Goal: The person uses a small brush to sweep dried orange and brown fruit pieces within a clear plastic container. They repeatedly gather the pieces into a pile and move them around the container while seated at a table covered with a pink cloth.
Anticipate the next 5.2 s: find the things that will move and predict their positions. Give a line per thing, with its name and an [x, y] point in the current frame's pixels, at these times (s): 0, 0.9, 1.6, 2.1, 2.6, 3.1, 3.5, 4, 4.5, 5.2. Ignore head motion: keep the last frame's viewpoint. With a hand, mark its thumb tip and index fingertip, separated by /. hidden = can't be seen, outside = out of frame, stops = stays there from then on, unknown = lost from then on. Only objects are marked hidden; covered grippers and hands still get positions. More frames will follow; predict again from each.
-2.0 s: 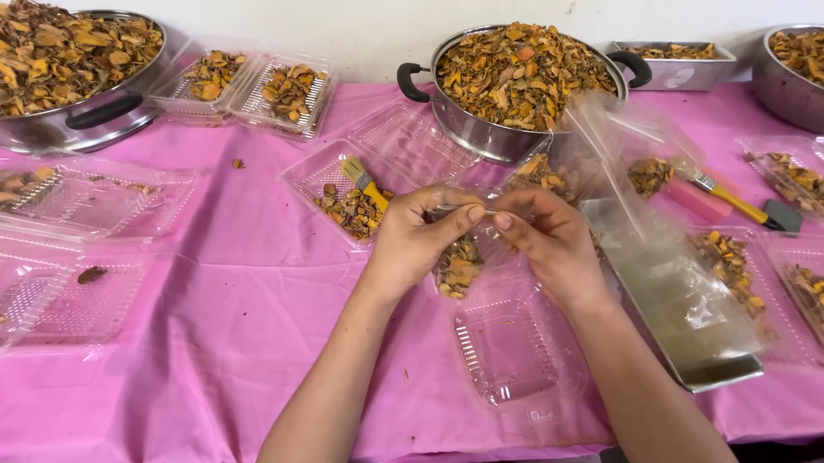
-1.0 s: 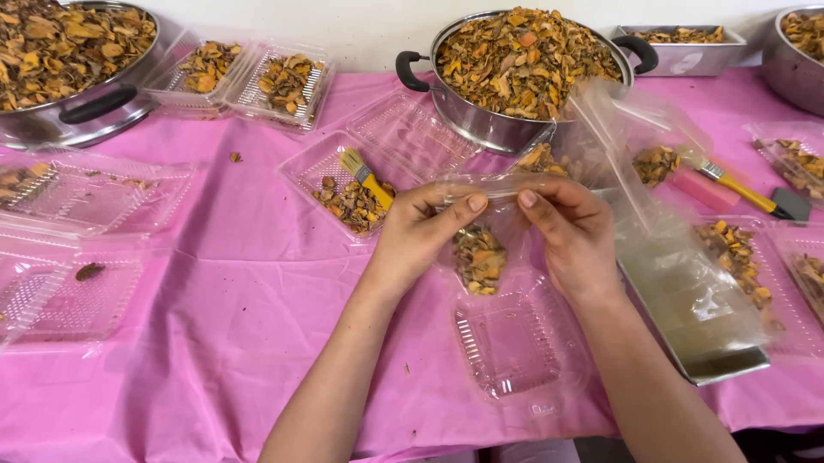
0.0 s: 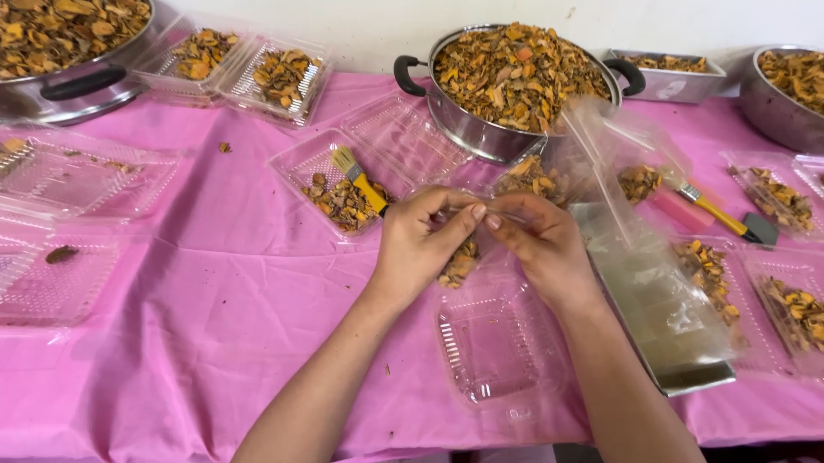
small clear clamshell container with white sticker: [487, 319] [487, 319] [490, 310] [493, 312] [455, 317] [454, 317] [459, 320] [459, 314] [444, 321] [446, 329]
small zip bag of dried fruit: [463, 251] [496, 252] [549, 196] [538, 199] [518, 217] [517, 221] [538, 232] stops
small zip bag of dried fruit: [530, 174] [530, 174] hidden hidden hidden hidden [537, 159] [522, 155] stops
left hand: [485, 210]/[485, 202] [493, 212]/[488, 205] [453, 261]/[428, 235] [431, 263]/[414, 241] [396, 249]/[392, 236] [397, 247]/[393, 240] [390, 249]/[392, 240] [393, 247]/[395, 242] [392, 251]/[406, 244] [328, 200]/[281, 180]
right hand: [477, 215]/[478, 203] [498, 208]/[495, 202] [570, 180]/[572, 177] [572, 196]/[563, 169] [523, 230]/[531, 185] [530, 183]/[525, 164] [569, 139]/[569, 161] [537, 203]/[539, 224] [532, 216]/[516, 185] [456, 282]/[481, 226]

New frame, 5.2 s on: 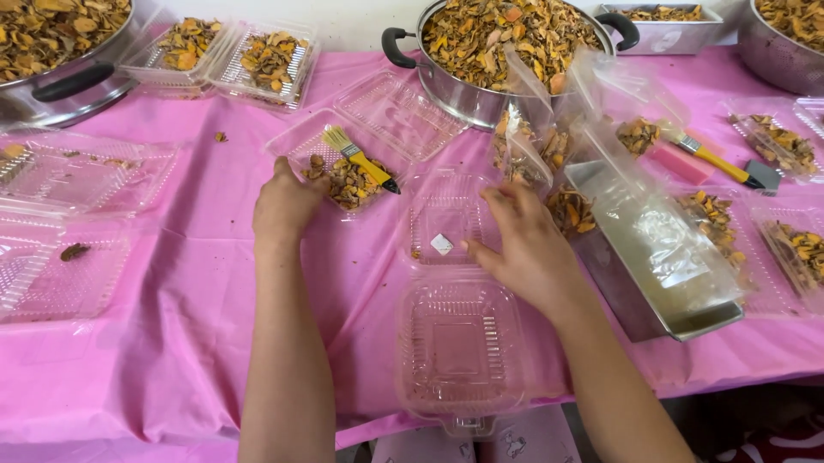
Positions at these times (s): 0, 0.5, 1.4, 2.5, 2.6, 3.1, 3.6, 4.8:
yellow-handled brush: [360, 159] [341, 185] [383, 292] [406, 253] [430, 221] [482, 189] [449, 228] [445, 217]
small clear clamshell container with white sticker: [457, 296] [455, 287] [275, 166] [262, 196] stops
clear clamshell tray of dried fruit pieces: [367, 145] [363, 175] [413, 265] [413, 260] stops
left hand: [332, 181]/[284, 165] [283, 206]/[276, 193] [308, 282]/[301, 257] [345, 231]/[347, 237] [340, 225]/[344, 232] [361, 214]/[366, 213] [372, 193]/[377, 163] [353, 183]/[366, 159]
right hand: [464, 249]/[485, 192] [493, 293]/[479, 249] [330, 142]/[342, 92] [407, 274]/[387, 255] [428, 237]/[420, 219] [515, 166]/[514, 168] [456, 217]/[463, 217] [453, 232]/[447, 223]

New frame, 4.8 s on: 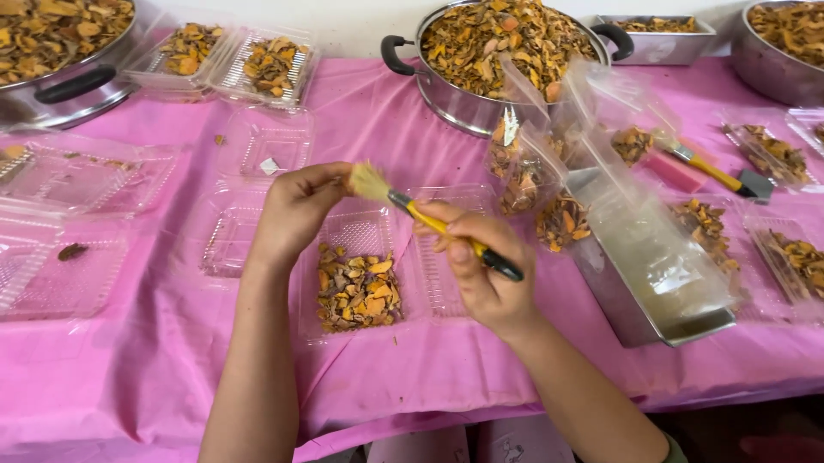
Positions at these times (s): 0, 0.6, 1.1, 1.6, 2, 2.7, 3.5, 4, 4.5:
yellow-handled brush: [435, 223] [423, 230] [434, 221] [419, 230] [433, 233] [444, 227] [436, 242] [417, 248] [429, 234]
dried fruit piece: [350, 184] [284, 230] [231, 267] stops
dried fruit piece: hidden hidden hidden [360, 209] [343, 202] [362, 213] [358, 206] hidden hidden
left hand: [348, 188]/[361, 165] [271, 226]/[278, 210] [354, 226]/[353, 239] [360, 203]/[361, 226] [337, 195]/[349, 198] [356, 206]/[360, 195] [346, 209]/[360, 191] [254, 226]/[257, 229] [326, 245]/[328, 248]
right hand: [443, 237]/[438, 228] [433, 228]/[425, 230] [458, 225]/[445, 218] [423, 237]/[418, 231] [446, 235]/[437, 232] [474, 222]/[459, 222] [455, 234]/[436, 233] [428, 240]/[422, 243] [447, 225]/[440, 228]

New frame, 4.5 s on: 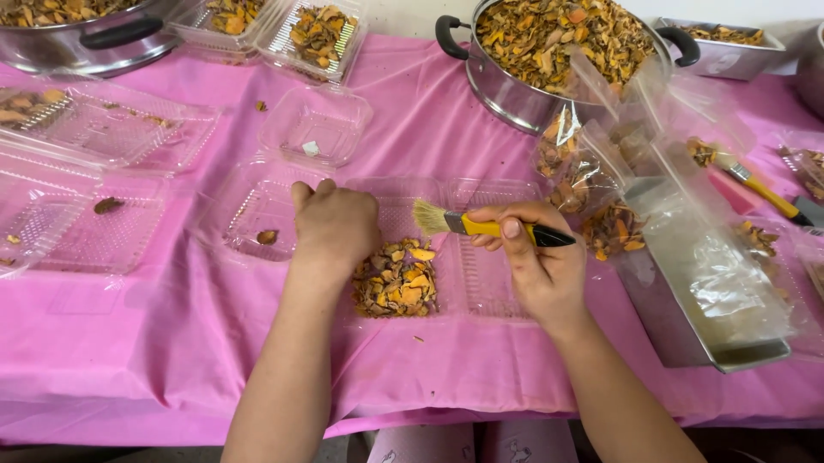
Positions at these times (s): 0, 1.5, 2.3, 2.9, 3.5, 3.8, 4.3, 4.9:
yellow-handled brush: [487, 226] [474, 233] [506, 212] [511, 227] [530, 215] [516, 235] [522, 222] [531, 225]
dried fruit piece: hidden [400, 170] [304, 225] hidden hidden hidden hidden hidden
left hand: [361, 226]/[361, 229] [396, 174]/[407, 132] [398, 255]/[387, 253] [419, 195]/[430, 194] [408, 195]/[419, 187] [398, 202]/[413, 201] [351, 237]/[340, 224] [402, 226]/[402, 205]
right hand: [509, 219]/[498, 221] [494, 235]/[479, 231] [535, 205]/[518, 208] [556, 220]/[533, 218] [594, 223]/[559, 213] [565, 229]/[535, 226] [567, 212]/[543, 210] [588, 225]/[557, 216]

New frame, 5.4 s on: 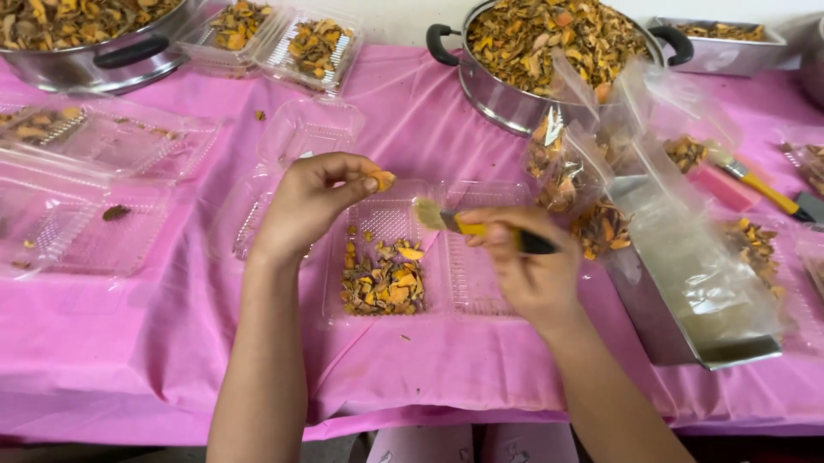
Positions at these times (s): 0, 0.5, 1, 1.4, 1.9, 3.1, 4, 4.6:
yellow-handled brush: [479, 228] [505, 216] [467, 223] [473, 222] [487, 220] [454, 257] [461, 245] [508, 207]
dried fruit piece: [381, 180] [418, 184] [400, 169] hidden hidden hidden hidden hidden
dried fruit piece: hidden hidden hidden hidden hidden [376, 191] [257, 217] [257, 217]
left hand: [383, 188]/[389, 173] [416, 184]/[433, 174] [393, 172]/[406, 160] [306, 215]/[304, 202] [361, 237]/[359, 245] [384, 185]/[385, 184] [386, 212]/[392, 222] [391, 202]/[402, 222]
right hand: [492, 228]/[480, 225] [550, 213]/[529, 210] [483, 224]/[471, 220] [499, 220]/[487, 216] [514, 216]/[500, 214] [469, 249]/[463, 249] [471, 231]/[456, 237] [586, 191]/[551, 193]

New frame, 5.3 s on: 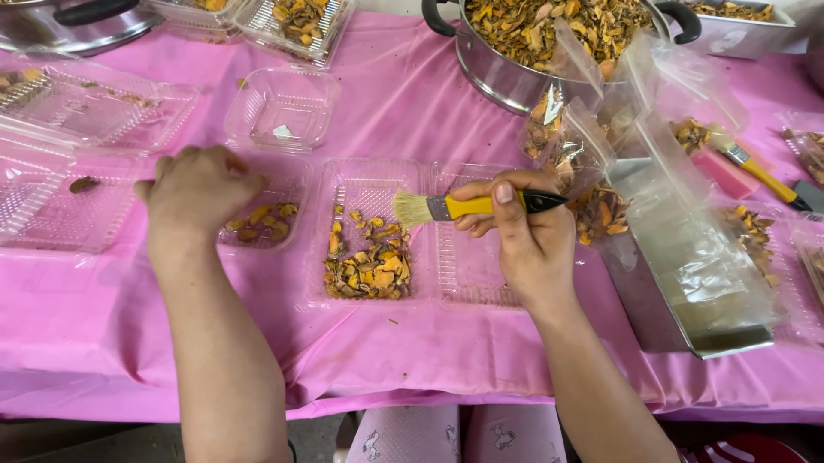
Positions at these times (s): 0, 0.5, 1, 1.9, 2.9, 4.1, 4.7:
yellow-handled brush: [476, 206] [486, 201] [465, 207] [451, 211] [464, 202] [445, 213] [467, 210]
left hand: [254, 183]/[245, 173] [323, 226]/[324, 221] [325, 232]/[329, 223] [378, 162]/[384, 150] [383, 174]/[400, 151] [379, 170]/[381, 136] [344, 218]/[344, 204]
right hand: [501, 188]/[477, 188] [520, 177]/[502, 186] [486, 189]/[470, 199] [460, 201]/[451, 201] [488, 212]/[476, 201] [479, 228]/[460, 212] [504, 211]/[483, 203]

